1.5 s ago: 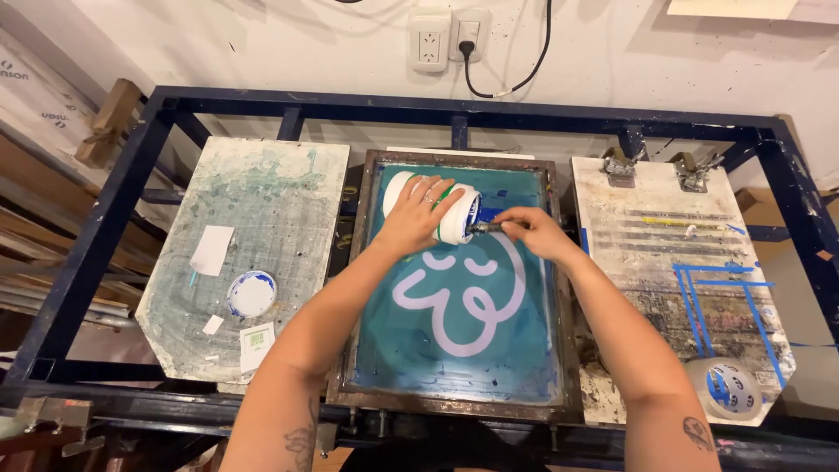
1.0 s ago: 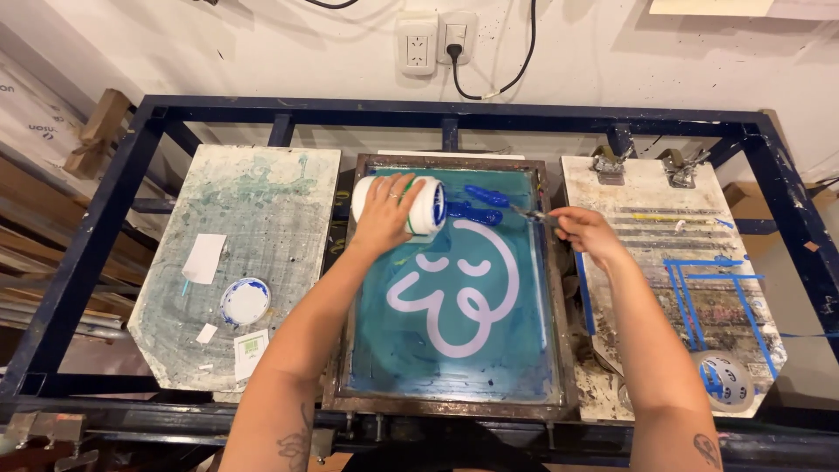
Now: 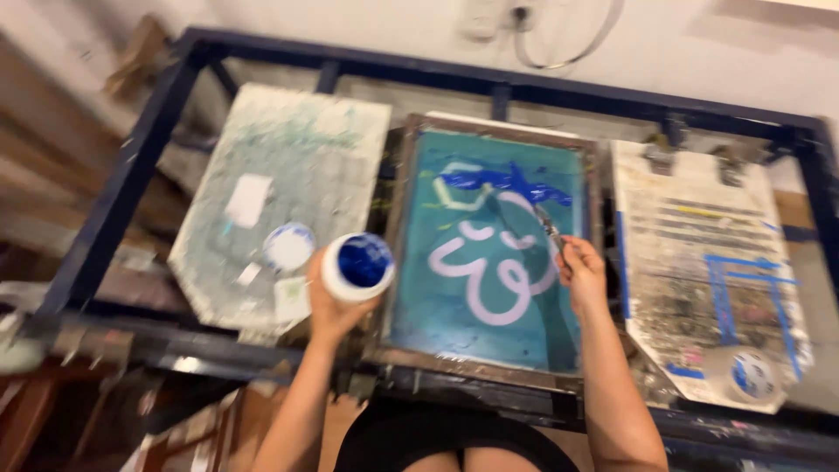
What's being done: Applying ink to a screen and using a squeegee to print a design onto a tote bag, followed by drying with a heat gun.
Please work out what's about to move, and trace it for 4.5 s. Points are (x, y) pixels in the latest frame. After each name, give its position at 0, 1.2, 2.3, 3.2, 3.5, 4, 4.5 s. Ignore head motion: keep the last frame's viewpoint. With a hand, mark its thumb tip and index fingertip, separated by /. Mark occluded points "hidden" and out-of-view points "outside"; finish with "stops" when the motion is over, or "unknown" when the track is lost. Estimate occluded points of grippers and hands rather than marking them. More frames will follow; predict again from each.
white jar of blue ink: (354, 270) (445, 257) (453, 242) (449, 249) (362, 244) (156, 265) (180, 243)
metal palette knife: (548, 226) (520, 288) (530, 284) (521, 269) (507, 258) (334, 211) (306, 209)
left hand: (375, 291)/(331, 250) (459, 292)/(424, 228) (464, 280)/(431, 213) (463, 291)/(421, 215) (386, 277)/(320, 218) (204, 271)/(114, 267) (215, 253)/(141, 238)
right hand: (567, 243)/(562, 240) (543, 321)/(541, 311) (572, 304)/(561, 299) (539, 297)/(542, 288) (531, 292)/(531, 277) (360, 201)/(358, 194) (301, 189)/(304, 186)

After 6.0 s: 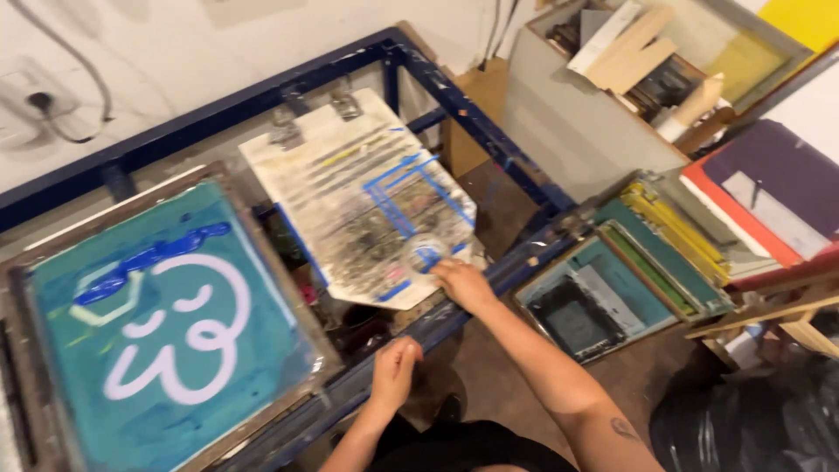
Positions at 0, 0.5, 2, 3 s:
roll of clear tape: (425, 253) (524, 192) outside hidden
left hand: (412, 344)/(419, 362) (518, 298)/(504, 310) unknown
right hand: (434, 282)/(429, 274) (524, 228)/(517, 223) outside outside

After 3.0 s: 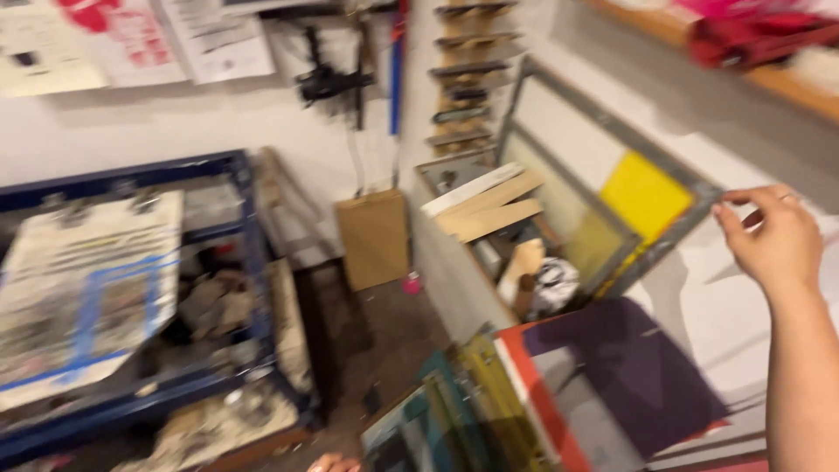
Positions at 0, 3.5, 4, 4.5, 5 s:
aluminum squeegee: outside outside outside outside (275, 107)
right hand: (720, 210)/(726, 201) (500, 5)/outside outside outside (285, 106)/(274, 104)

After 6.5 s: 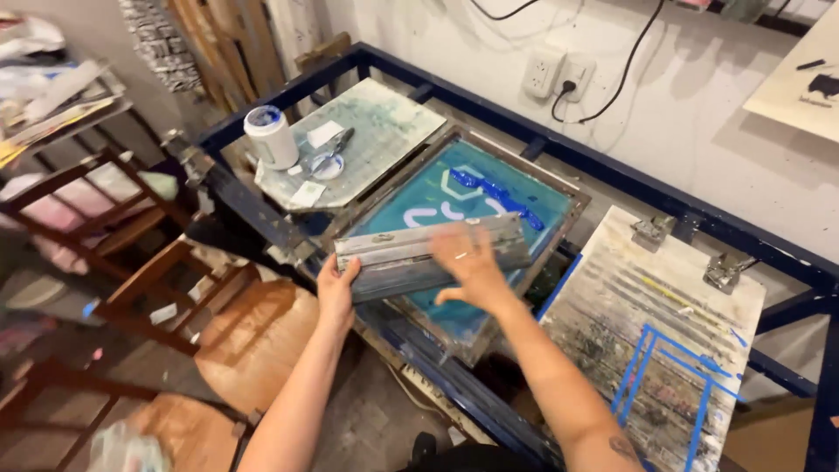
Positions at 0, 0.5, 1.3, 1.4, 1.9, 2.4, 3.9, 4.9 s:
aluminum squeegee: (431, 258) (463, 203) (452, 210) (455, 215) (448, 227) (508, 164) (452, 242) (468, 204)
left hand: (357, 255)/(349, 246) (406, 180)/(404, 163) (414, 190)/(414, 177) (408, 192)/(412, 178) (413, 223)/(423, 212) (364, 323)/(392, 291) (365, 320)/(388, 287) (365, 302)/(379, 281)
right hand: (438, 289)/(441, 237) (519, 229)/(546, 201) (483, 244)/(501, 231) (473, 242)/(489, 231) (449, 240)/(461, 230) (496, 177)/(515, 172) (448, 250)/(461, 247) (465, 213)/(477, 210)

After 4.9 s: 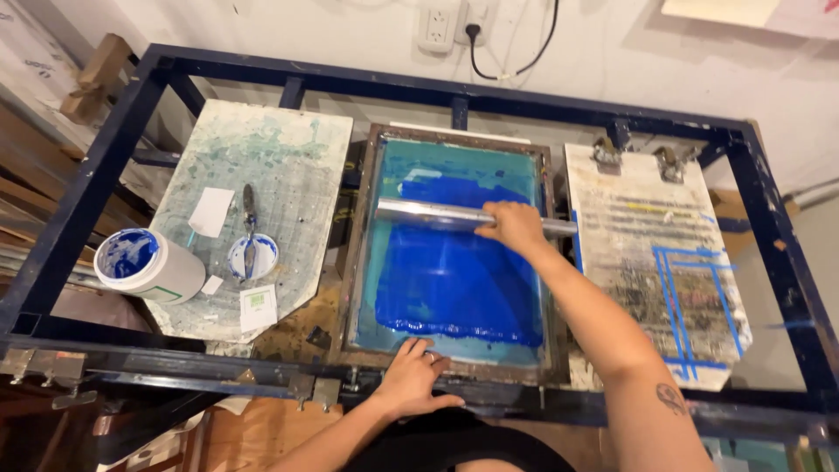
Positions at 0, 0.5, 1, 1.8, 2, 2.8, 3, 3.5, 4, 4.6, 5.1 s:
aluminum squeegee: (476, 219) (476, 180) (477, 171) (475, 188) (478, 195) (479, 285) (478, 308) (469, 314) (471, 194) (462, 198) (466, 170)
left hand: (461, 400)/(445, 361) (413, 192)/(414, 156) (401, 161)/(403, 163) (406, 182)/(407, 183) (406, 190)/(407, 188) (394, 277)/(394, 277) (391, 299)/(391, 301) (390, 310)/(392, 305) (406, 206)/(400, 190) (406, 195)/(411, 186) (397, 173)/(399, 170)
right hand: (479, 231)/(490, 222) (478, 194)/(483, 181) (496, 188)/(506, 174) (490, 202)/(511, 191) (490, 206)/(511, 196) (490, 299)/(514, 287) (491, 323)/(514, 312) (487, 335)/(509, 318) (484, 215)/(500, 197) (494, 194)/(497, 197) (494, 185)/(514, 171)

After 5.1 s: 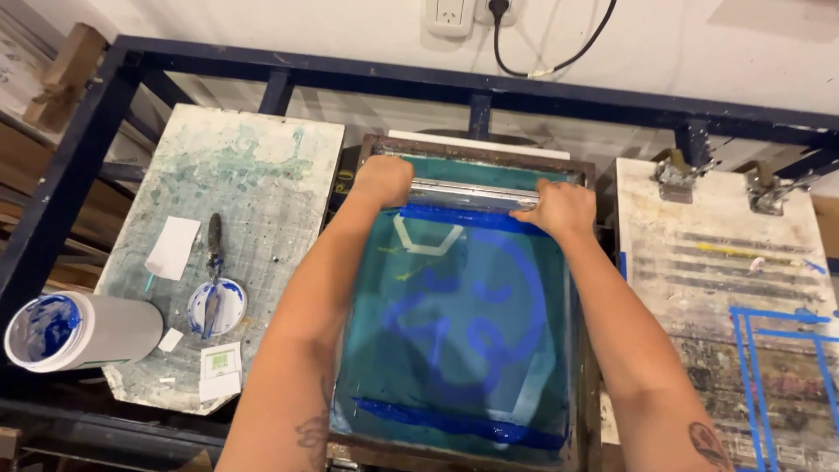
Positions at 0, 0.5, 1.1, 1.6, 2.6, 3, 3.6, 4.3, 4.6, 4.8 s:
aluminum squeegee: (480, 198) (480, 254) (469, 401) (470, 369) (471, 222) (485, 210) (480, 301) (471, 414) (476, 363) (481, 264)
left hand: (393, 199)/(397, 193) (389, 242)/(390, 245) (363, 383)/(363, 383) (376, 366)/(376, 355) (396, 211)/(397, 211) (398, 208)/(397, 200) (390, 292)/(390, 287) (372, 399)/(373, 388) (380, 353)/(379, 341) (389, 260)/(388, 249)
right hand: (515, 220)/(543, 200) (513, 276)/(547, 261) (504, 416)/(541, 414) (508, 400)/(544, 373) (522, 227)/(537, 223) (502, 228)/(536, 211) (502, 320)/(538, 308) (489, 433)/(532, 428) (501, 385)/(541, 374) (509, 284)/(544, 274)

